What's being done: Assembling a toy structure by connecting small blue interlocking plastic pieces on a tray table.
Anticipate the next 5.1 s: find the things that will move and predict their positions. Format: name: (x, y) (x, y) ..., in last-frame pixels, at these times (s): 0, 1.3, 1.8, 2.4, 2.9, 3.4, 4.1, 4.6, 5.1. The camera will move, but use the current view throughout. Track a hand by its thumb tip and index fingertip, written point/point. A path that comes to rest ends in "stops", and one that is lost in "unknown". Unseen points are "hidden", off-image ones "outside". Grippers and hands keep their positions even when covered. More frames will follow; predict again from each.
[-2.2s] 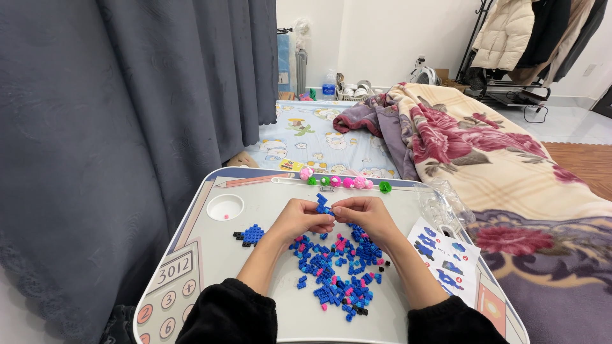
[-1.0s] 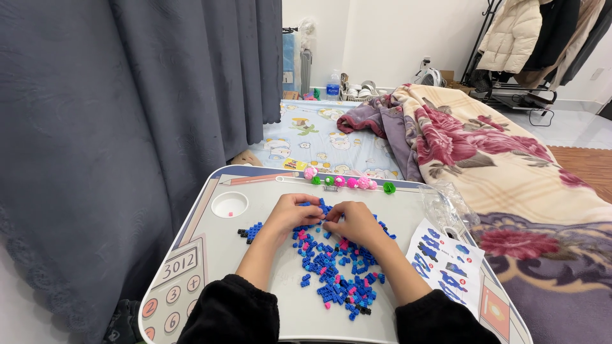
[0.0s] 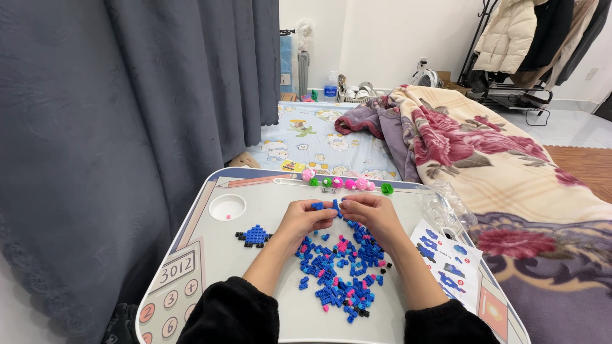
blue block assembly: (327, 206) (326, 206) (327, 206) (326, 209) (327, 211) (326, 211) (307, 194) (303, 196) (300, 195)
left hand: (337, 216)/(335, 206) (337, 217)/(335, 208) (337, 217)/(335, 208) (338, 219)/(336, 207) (340, 223)/(339, 210) (339, 222)/(339, 211) (323, 191)/(320, 194) (319, 193)/(317, 192) (314, 192)/(311, 192)
right hand: (343, 203)/(342, 197) (339, 201)/(335, 200) (340, 202)/(336, 201) (338, 210)/(343, 187) (338, 212)/(356, 201) (339, 210)/(356, 204) (334, 241)/(331, 236) (305, 241)/(303, 237) (297, 244)/(296, 240)

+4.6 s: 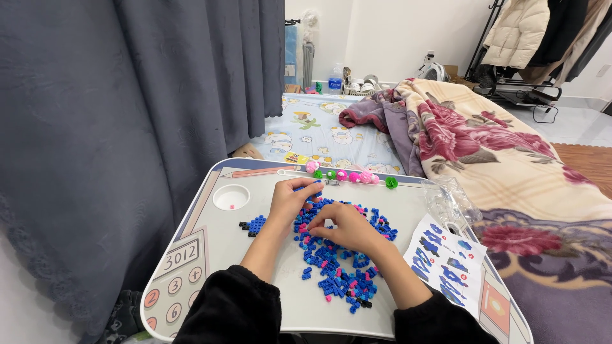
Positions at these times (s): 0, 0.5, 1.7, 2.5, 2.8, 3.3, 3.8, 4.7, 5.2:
blue block assembly: (308, 187) (305, 186) (321, 198) (328, 201) (328, 201) (332, 201) (332, 196) (333, 198) (335, 202)
small blue block: hidden hidden (335, 196) (348, 197) (347, 198) (346, 198) hidden hidden hidden
left hand: (324, 185)/(322, 184) (319, 184)/(316, 183) (330, 201)/(328, 189) (339, 200)/(338, 195) (339, 202)/(339, 196) (342, 206)/(342, 200) (342, 203)/(342, 198) (344, 207)/(343, 201) (344, 215)/(342, 200)
right hand: (309, 233)/(307, 229) (301, 236)/(300, 232) (335, 197)/(336, 191) (347, 195)/(347, 192) (347, 198)/(347, 193) (346, 199)/(347, 192) (345, 194)/(342, 192) (350, 193)/(343, 191) (353, 193)/(346, 191)

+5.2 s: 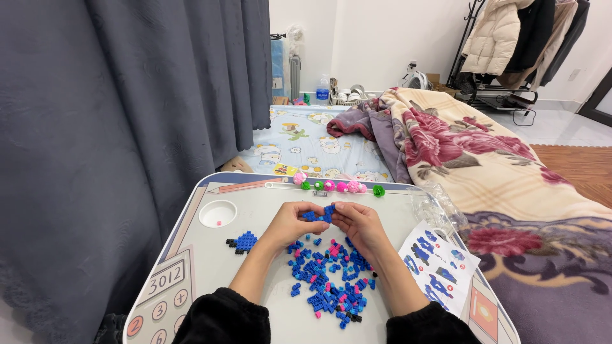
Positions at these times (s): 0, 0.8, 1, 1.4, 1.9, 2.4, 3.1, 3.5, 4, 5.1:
blue block assembly: (319, 215) (321, 213) (322, 212) (321, 212) (323, 219) (324, 220) (320, 212) (298, 197) (289, 193) (291, 192)
paper instruction sheet: (439, 267) (439, 267) (439, 267) (439, 267) (439, 267) (439, 267) (426, 269) (420, 242) (335, 256) (333, 254)
left hand: (328, 229)/(326, 213) (326, 229)/(326, 210) (327, 229)/(326, 210) (325, 228)/(326, 209) (327, 234)/(329, 219) (332, 235)/(334, 220) (328, 220)/(323, 219) (312, 200)/(309, 208) (306, 193)/(301, 202) (308, 190)/(305, 200)
right hand: (337, 205)/(331, 203) (341, 205)/(335, 204) (340, 205)/(335, 204) (338, 207)/(336, 197) (338, 216)/(339, 201) (336, 214)/(345, 203) (439, 276)/(464, 245) (446, 223)/(446, 215) (341, 221)/(347, 214) (342, 221)/(348, 211)

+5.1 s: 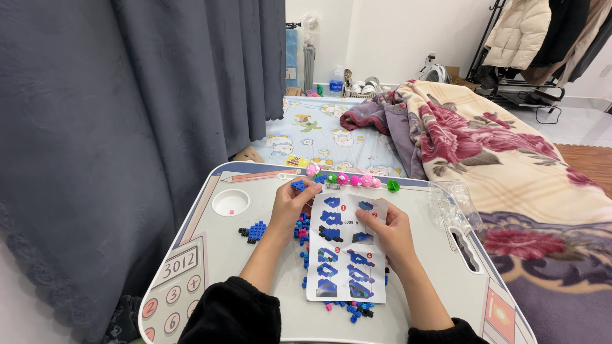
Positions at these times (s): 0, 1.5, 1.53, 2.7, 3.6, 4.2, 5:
blue block assembly: (305, 183) (306, 184) (306, 184) (305, 183) (305, 183) (305, 183) (332, 201)
paper instruction sheet: (347, 247) (348, 246) (348, 246) (348, 247) (348, 247) (348, 247) (407, 242)
left hand: (322, 182)/(318, 192) (323, 182)/(319, 192) (324, 182)/(319, 192) (323, 182)/(319, 192) (322, 182)/(318, 192) (321, 182)/(318, 192) (344, 208)/(338, 209)
right hand: (355, 215)/(362, 206) (357, 214)/(364, 204) (357, 214)/(363, 204) (357, 214)/(364, 205) (358, 214)/(364, 205) (357, 213)/(363, 204) (411, 210)/(418, 208)

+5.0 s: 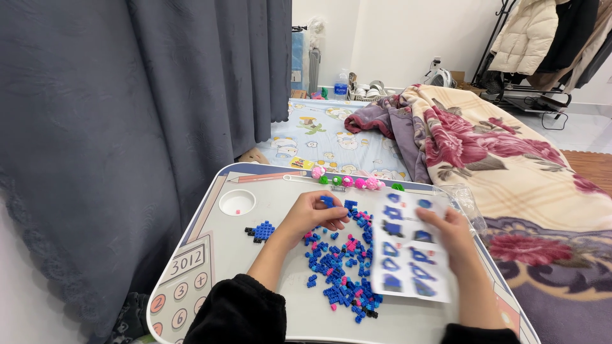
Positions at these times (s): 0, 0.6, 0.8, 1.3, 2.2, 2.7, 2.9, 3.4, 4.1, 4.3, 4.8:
blue block assembly: (337, 203) (338, 213) (338, 212) (326, 205) (332, 203) (335, 206) (336, 207) (342, 214) stops
paper instruction sheet: (410, 245) (434, 256) (422, 253) (368, 253) (431, 259) (435, 263) stops
small blue block: hidden hidden hidden hidden hidden hidden (354, 244) (355, 202) (343, 207) stops
left hand: (348, 210)/(342, 210) (347, 220)/(348, 219) (348, 223)/(349, 218) (346, 213)/(346, 213) (337, 210)/(336, 209) (336, 214)/(339, 212) (337, 216)/(341, 213) (344, 220)/(350, 219) (345, 224)/(350, 223) stops
right hand: (415, 213)/(422, 212) (439, 222)/(447, 225) (429, 224)/(435, 221) (371, 218)/(380, 209) (432, 228)/(439, 220) (358, 242)/(356, 235) (356, 245)/(355, 240) (355, 205)/(354, 197) (343, 205)/(339, 207) stops

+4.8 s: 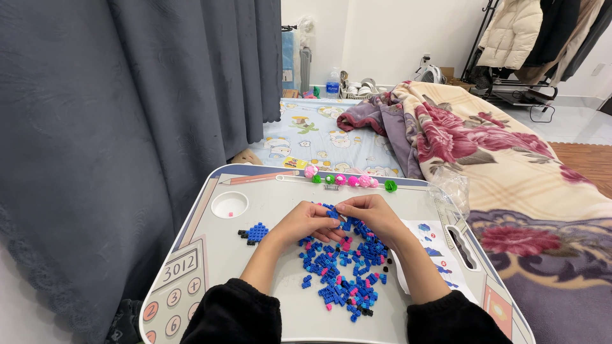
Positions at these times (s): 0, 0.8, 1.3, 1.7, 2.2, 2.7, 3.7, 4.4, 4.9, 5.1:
left hand: (340, 225)/(344, 225) (339, 224)/(344, 226) (339, 220)/(344, 225) (339, 220)/(343, 225) (337, 222)/(342, 226) (339, 223)/(343, 225) (337, 213)/(337, 216) stops
right hand: (335, 207)/(332, 209) (333, 206)/(332, 210) (337, 203)/(334, 205) (336, 202)/(334, 207) (334, 205)/(332, 208) (335, 208)/(333, 207) (342, 202)/(342, 192) (337, 202)/(332, 200) stops

